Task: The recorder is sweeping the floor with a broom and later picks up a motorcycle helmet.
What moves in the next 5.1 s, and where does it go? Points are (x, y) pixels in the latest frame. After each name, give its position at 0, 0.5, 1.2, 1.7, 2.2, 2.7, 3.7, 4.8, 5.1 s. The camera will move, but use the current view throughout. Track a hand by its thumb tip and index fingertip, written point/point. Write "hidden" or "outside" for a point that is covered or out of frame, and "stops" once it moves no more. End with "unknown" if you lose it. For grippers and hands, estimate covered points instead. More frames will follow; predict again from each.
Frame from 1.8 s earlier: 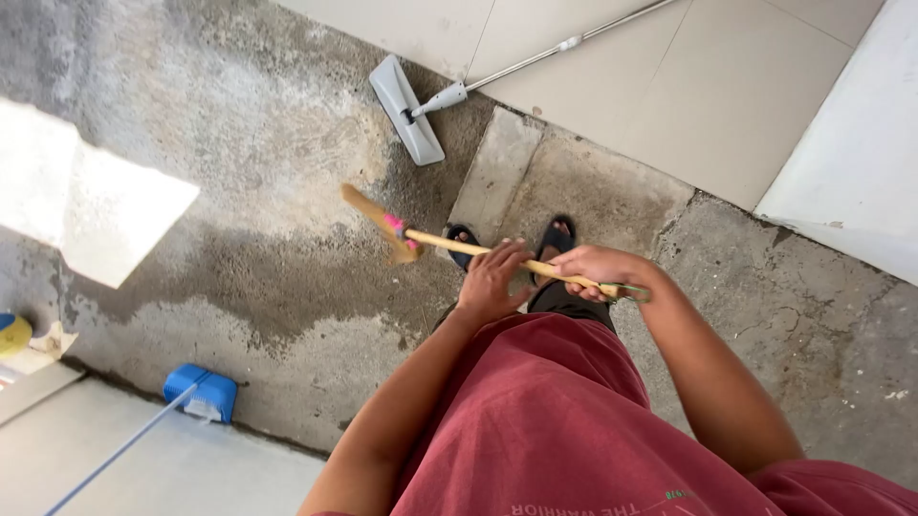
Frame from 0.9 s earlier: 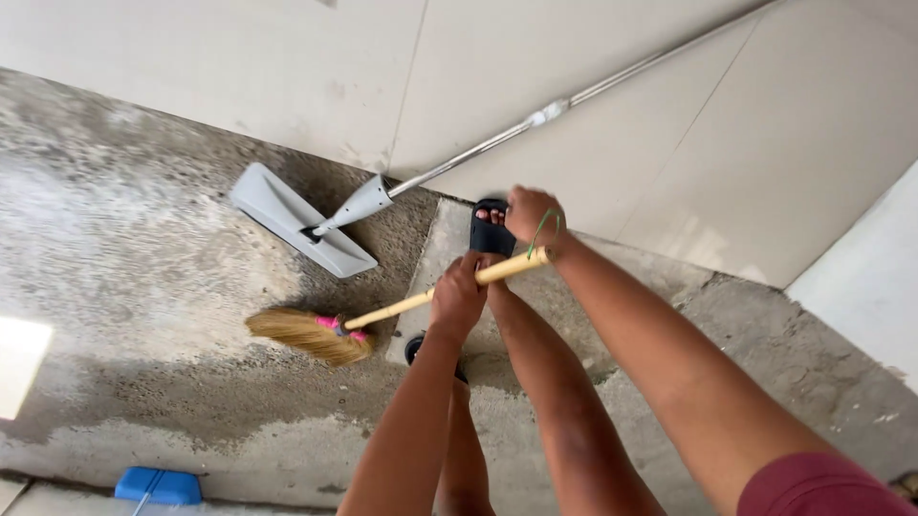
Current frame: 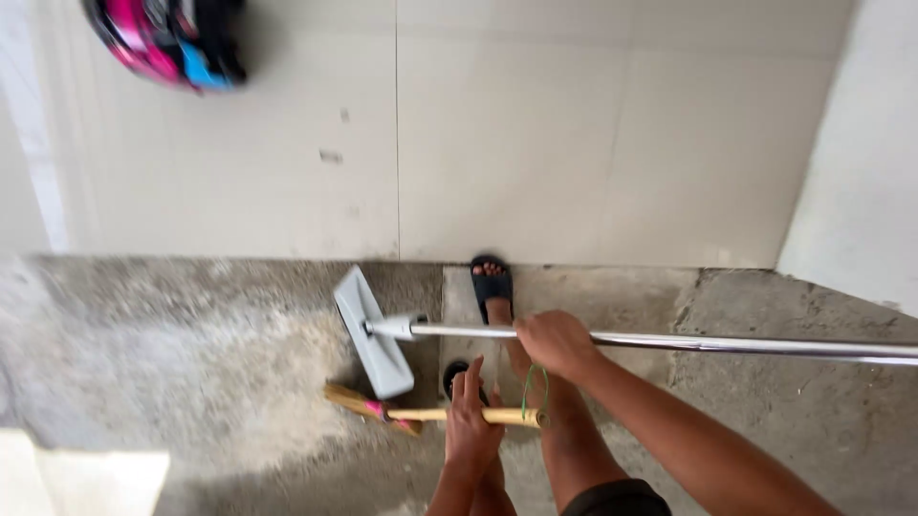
straw broom with bamboo handle: (419, 414) (521, 409) (687, 512) (880, 507) (909, 425) outside outside outside outside
gray flat mop with metal pole: (502, 333) outside outside outside outside outside outside outside outside
left hand: (492, 389)/(480, 357) outside outside outside outside outside outside outside outside
right hand: (525, 330)/(530, 329) outside outside outside outside outside outside outside outside

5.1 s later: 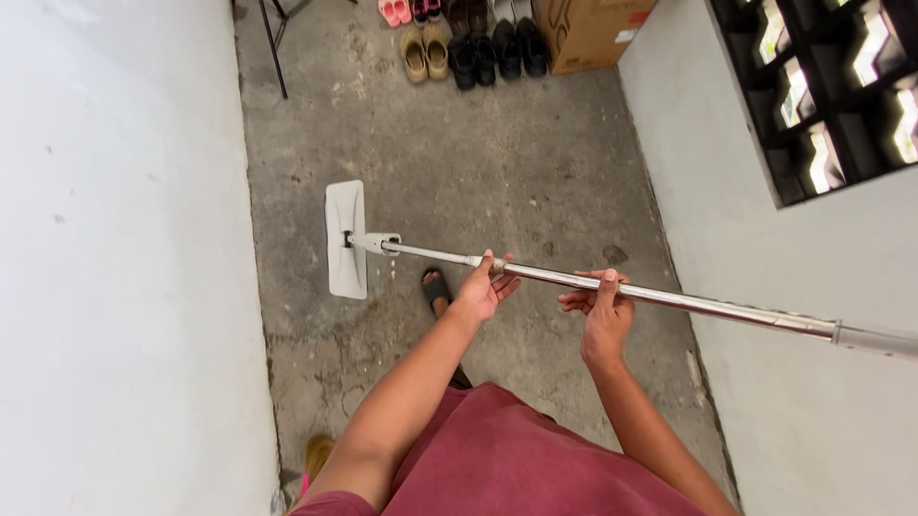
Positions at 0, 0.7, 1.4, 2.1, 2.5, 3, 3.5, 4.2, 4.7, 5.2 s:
gray flat mop with metal pole: (488, 264) (519, 34) outside outside outside outside outside outside outside outside
left hand: (489, 251)/(500, 257) (512, 62)/(508, 58) outside outside outside outside outside outside outside outside
right hand: (614, 271)/(592, 276) outside outside outside outside outside outside outside outside outside

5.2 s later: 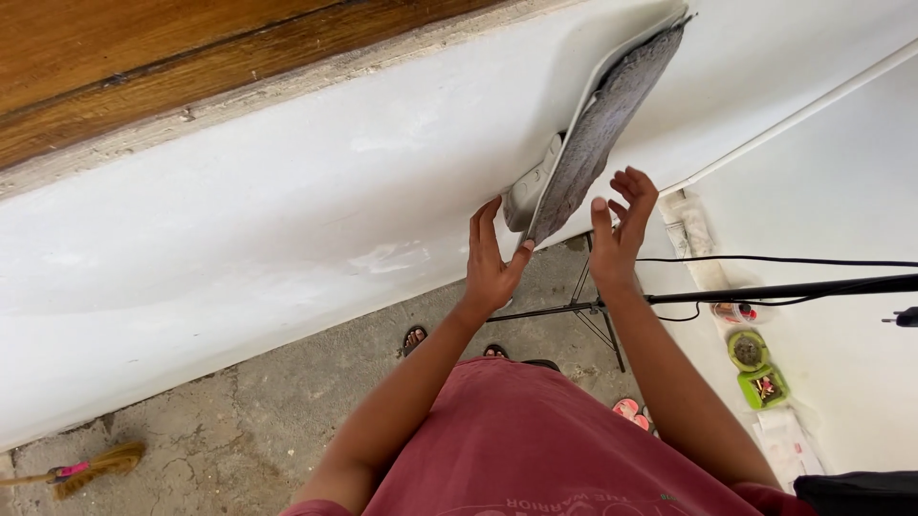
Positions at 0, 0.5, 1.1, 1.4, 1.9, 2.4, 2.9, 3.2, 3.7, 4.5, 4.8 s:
gray flat mop with metal pole: (552, 193) (552, 188) (572, 200) (573, 203) (565, 209) (571, 196) (597, 192) (606, 193) (599, 203) hidden hidden
left hand: (529, 241)/(496, 197) (525, 235)/(500, 195) (521, 192)/(522, 170) (516, 177)/(501, 158) (493, 175)/(490, 160) (492, 181)/(500, 161) (533, 207)/(538, 164) (537, 214)/(537, 163) (540, 226)/(527, 179) outside outside
right hand: (596, 197)/(630, 169) (559, 211)/(588, 176) (580, 208)/(581, 215) (630, 178)/(629, 171) (579, 177)/(607, 165) (547, 201)/(587, 169) (590, 191)/(631, 160) (583, 190)/(636, 153) (597, 208)/(653, 179) (229, 503)/(237, 500) outside

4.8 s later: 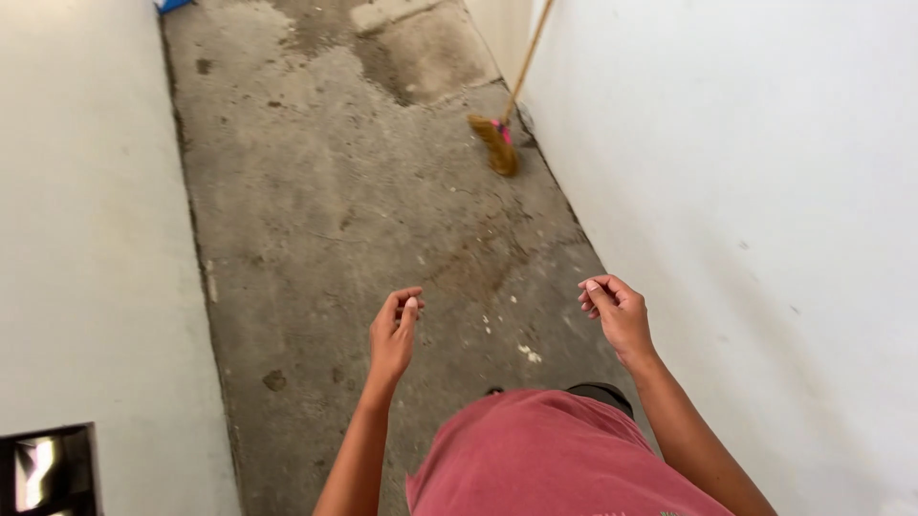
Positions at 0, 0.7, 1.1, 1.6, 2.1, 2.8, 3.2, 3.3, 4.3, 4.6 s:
left hand: (412, 298)/(419, 291) (322, 53)/(333, 55) outside outside outside outside outside outside outside outside
right hand: (591, 284)/(581, 289) (451, 10)/(446, 27) outside outside outside outside outside outside outside outside

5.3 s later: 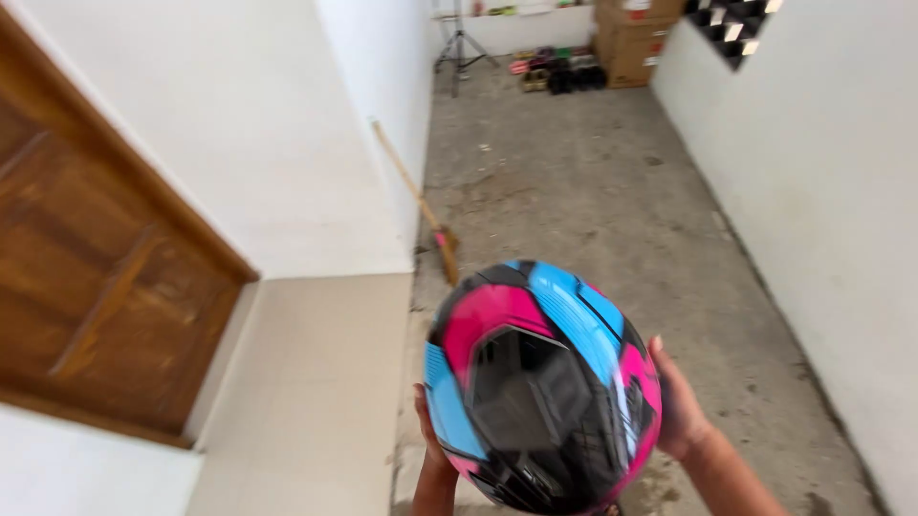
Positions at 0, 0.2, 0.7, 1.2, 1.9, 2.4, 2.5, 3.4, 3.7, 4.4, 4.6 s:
pink, blue and black motorcycle helmet: (542, 387) (648, 360) (636, 237) (720, 142) (637, 37) (635, 1) outside outside outside outside outside
left hand: (414, 389)/(459, 365) (553, 311)/(581, 303) (583, 179)/(600, 183) (685, 39)/(690, 64) outside/(615, 6) outside outside outside outside outside outside
right hand: (657, 342)/(597, 365) (764, 337)/(726, 330) (750, 182)/(709, 192) (799, 114)/(771, 128) outside outside outside outside outside outside outside

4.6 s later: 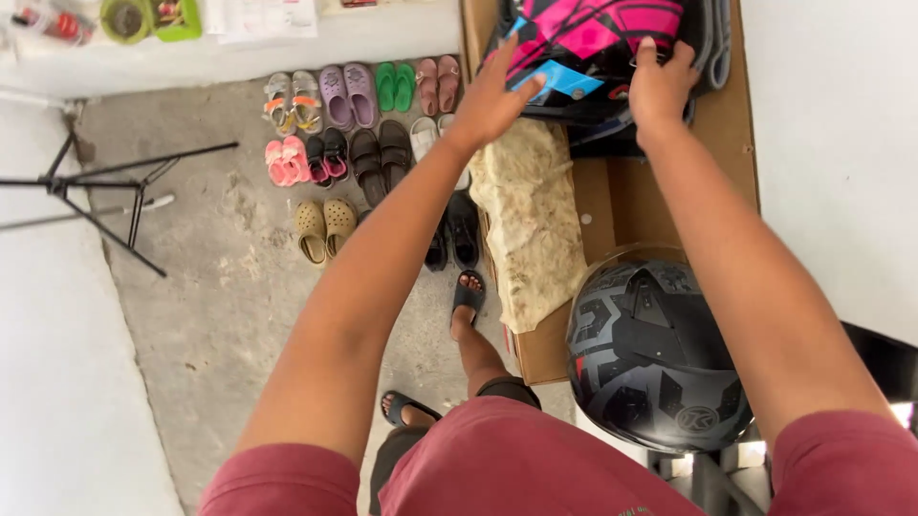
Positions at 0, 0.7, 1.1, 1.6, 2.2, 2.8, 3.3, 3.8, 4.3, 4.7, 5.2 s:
left hand: (543, 77)/(515, 27) outside outside outside outside outside outside outside outside outside outside
right hand: (645, 36)/(673, 34) outside outside outside outside outside outside outside outside outside outside

